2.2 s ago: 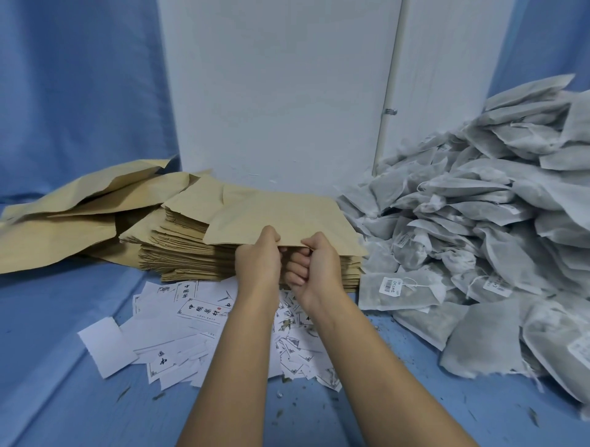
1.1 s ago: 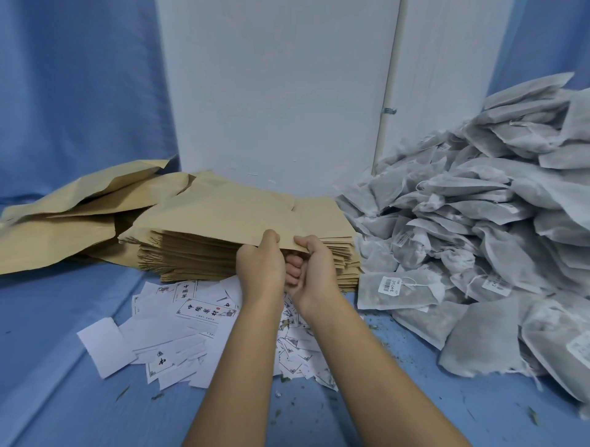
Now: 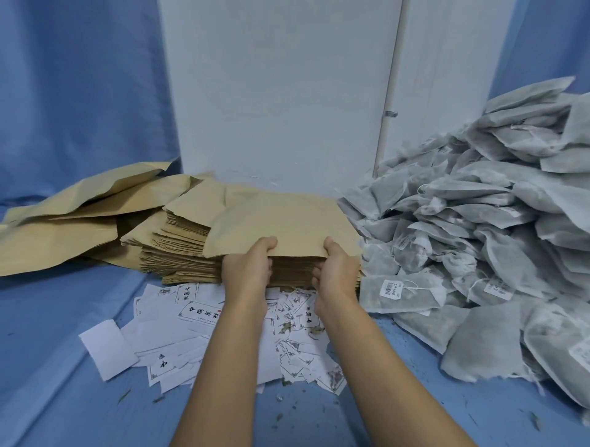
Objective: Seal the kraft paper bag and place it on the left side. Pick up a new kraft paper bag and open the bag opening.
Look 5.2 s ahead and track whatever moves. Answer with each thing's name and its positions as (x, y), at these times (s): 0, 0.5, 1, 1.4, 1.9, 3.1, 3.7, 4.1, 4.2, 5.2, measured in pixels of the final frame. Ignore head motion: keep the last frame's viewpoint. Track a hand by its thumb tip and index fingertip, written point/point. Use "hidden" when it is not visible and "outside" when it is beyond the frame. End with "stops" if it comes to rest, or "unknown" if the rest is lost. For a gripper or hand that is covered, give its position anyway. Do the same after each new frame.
filled kraft paper bag: (283, 226) (283, 226) (216, 205) (99, 134) (90, 159) (110, 165) stops
kraft paper bag with window: (318, 223) (318, 223) (318, 223) (318, 223) (318, 223) (265, 226) (272, 225) stops
left hand: (269, 238)/(263, 246) (203, 227)/(238, 239) (226, 232)/(213, 210) (118, 165)/(118, 155) (103, 177)/(100, 173) (202, 226)/(213, 205) (289, 255)/(297, 237) (291, 258)/(288, 228) (291, 258)/(288, 227) (287, 266)/(289, 250)
right hand: (326, 240)/(321, 245) (326, 245)/(321, 250) (278, 247)/(277, 237) (169, 174)/(178, 160) (146, 177)/(151, 171) (311, 265)/(282, 241) (299, 249)/(304, 242) (297, 255)/(293, 243) (297, 255)/(293, 243) (295, 257)/(285, 247)

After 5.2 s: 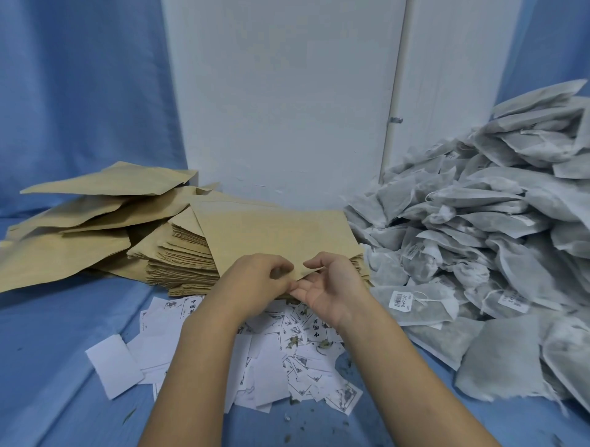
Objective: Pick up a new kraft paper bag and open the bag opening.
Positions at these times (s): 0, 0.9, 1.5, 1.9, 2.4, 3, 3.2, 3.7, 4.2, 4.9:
kraft paper bag with window: (279, 236) (284, 233) (287, 232) (289, 228) (290, 238) (275, 216) (277, 234) stops
left hand: (294, 278)/(295, 262) (297, 251)/(298, 254) (298, 250)/(302, 252) (292, 237)/(289, 246) (225, 258)/(232, 223) (262, 257)/(277, 240) (267, 276)/(269, 258) (261, 268)/(267, 244) (263, 275)/(262, 264) (256, 270)/(233, 229)
right hand: (301, 269)/(291, 259) (297, 267)/(292, 254) (299, 263)/(301, 258) (300, 272)/(306, 265) (344, 251)/(337, 248) (314, 257)/(287, 234) (331, 254)/(308, 227) (339, 266)/(309, 222) (335, 254)/(314, 218) (337, 248)/(321, 215)

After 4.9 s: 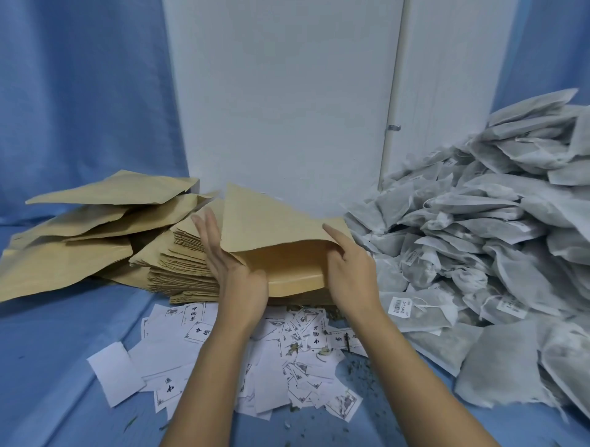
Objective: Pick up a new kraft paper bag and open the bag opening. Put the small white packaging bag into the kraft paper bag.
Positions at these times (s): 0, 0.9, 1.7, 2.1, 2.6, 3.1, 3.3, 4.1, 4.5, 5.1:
kraft paper bag with window: (277, 241) (288, 235) (321, 238) (337, 241) (337, 237) (326, 228) (315, 225) (303, 231) (315, 233) (324, 236)
small white sachet: (412, 310) (412, 310) (408, 310) (406, 321) (402, 316) (340, 305) (340, 306) (357, 275) (354, 252) (328, 246)
left hand: (256, 277)/(234, 237) (281, 226)/(272, 201) (285, 221)/(292, 224) (302, 222)/(314, 228) (288, 223)/(300, 221) (274, 220)/(286, 220) (262, 218)/(273, 217) (290, 232)/(294, 233) (311, 237)/(310, 235) (306, 236)/(305, 234)
right hand: (336, 255)/(321, 222) (319, 232)/(334, 206) (391, 278)/(389, 294) (392, 311)/(404, 313) (386, 323)/(406, 301) (344, 309)/(329, 278) (343, 302)/(326, 262) (363, 259)/(339, 253) (354, 242)/(341, 241) (314, 238)/(325, 248)

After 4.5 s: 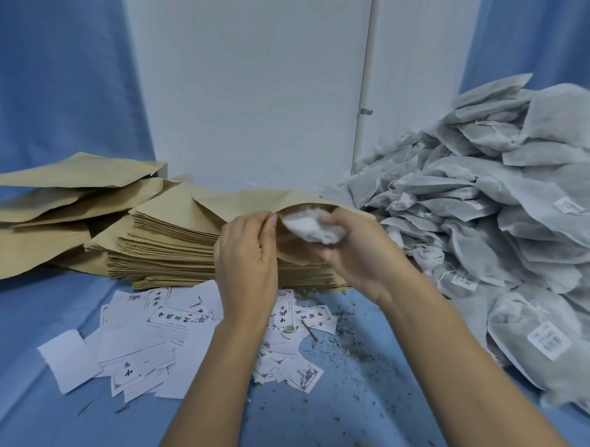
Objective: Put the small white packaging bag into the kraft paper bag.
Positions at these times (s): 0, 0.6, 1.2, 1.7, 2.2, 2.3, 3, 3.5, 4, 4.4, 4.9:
kraft paper bag with window: (277, 212) (286, 215) (288, 221) (289, 209) (291, 212) (291, 212) (281, 183) (272, 169) (274, 214) (286, 216) (298, 217)
small white sachet: (309, 228) (286, 223) (288, 218) (286, 203) (287, 207) (287, 207) (273, 177) (257, 168) hidden hidden hidden
small white sachet: (353, 253) (353, 253) (353, 254) (362, 242) (357, 245) (358, 244) (354, 216) (312, 230) (311, 257) (331, 237) (316, 236)
left hand: (272, 216)/(273, 215) (267, 215)/(268, 214) (266, 210)/(266, 204) (247, 200)/(251, 210) (249, 200)/(259, 213) (250, 199)/(260, 210) (226, 194)/(237, 199) (209, 187)/(216, 213) (259, 225)/(262, 212) (293, 227)/(294, 221) (295, 223)/(297, 218)
right hand: (315, 220)/(303, 220) (277, 218)/(290, 229) (369, 242)/(366, 235) (375, 262)/(366, 246) (355, 271)/(345, 262) (347, 272)/(339, 268) (352, 243)/(360, 225) (318, 218)/(336, 207) (325, 231)/(306, 237) (346, 223)/(343, 231) (321, 226)/(325, 227)

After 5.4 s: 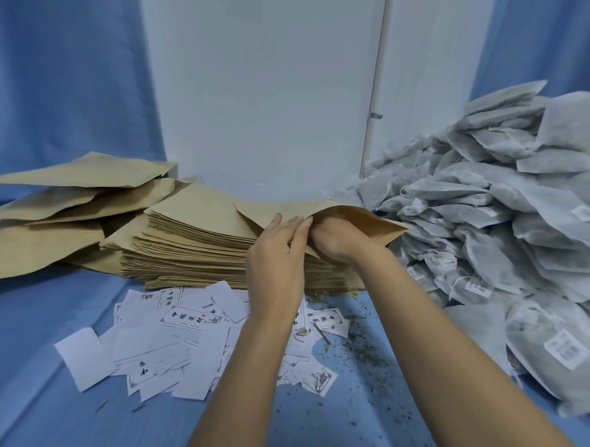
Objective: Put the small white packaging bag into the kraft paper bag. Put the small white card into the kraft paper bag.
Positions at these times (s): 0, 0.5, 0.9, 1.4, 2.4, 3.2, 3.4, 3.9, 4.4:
small white sachet: (323, 231) (314, 222) (314, 219) (312, 217) hidden hidden hidden hidden hidden
small white sachet: (420, 280) (420, 280) (407, 283) (369, 269) (316, 226) (311, 225) stops
left hand: (304, 221)/(305, 215) (287, 216)/(292, 214) (281, 213)/(282, 207) (273, 212)/(282, 212) (286, 218)/(292, 210) (279, 219)/(283, 212) (274, 218)/(279, 211) (258, 220)/(262, 211) (260, 222)/(267, 215)
right hand: (308, 225)/(307, 243) (378, 239)/(367, 252) (392, 291)/(390, 259) (380, 253)/(378, 222) (326, 220)/(323, 217) (303, 221)/(312, 235) (304, 219)/(307, 231) (300, 309)/(287, 303) (291, 323)/(282, 290)

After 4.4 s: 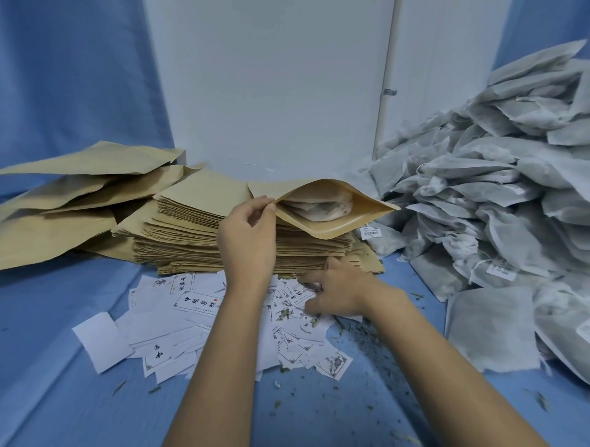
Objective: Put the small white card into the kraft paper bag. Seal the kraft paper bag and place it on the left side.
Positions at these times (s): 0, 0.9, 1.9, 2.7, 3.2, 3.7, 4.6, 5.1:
small white sachet: (318, 206) (317, 208) (315, 218) (344, 220) (362, 221) (362, 222) hidden hidden
small white card: (313, 297) (311, 295) (313, 225) hidden hidden hidden hidden hidden
left hand: (270, 204)/(276, 197) (269, 209)/(274, 203) (276, 214)/(282, 214) (293, 229)/(301, 245) (314, 239)/(315, 249) (311, 234)/(314, 247) (294, 233)/(286, 240) (294, 232)/(292, 239)
right hand: (303, 307)/(294, 275) (307, 277)/(302, 283) (327, 230)/(308, 225) (282, 222)/(289, 272) (313, 237)/(314, 251) (320, 235)/(328, 248) (328, 234)/(333, 244) (318, 236)/(322, 246)

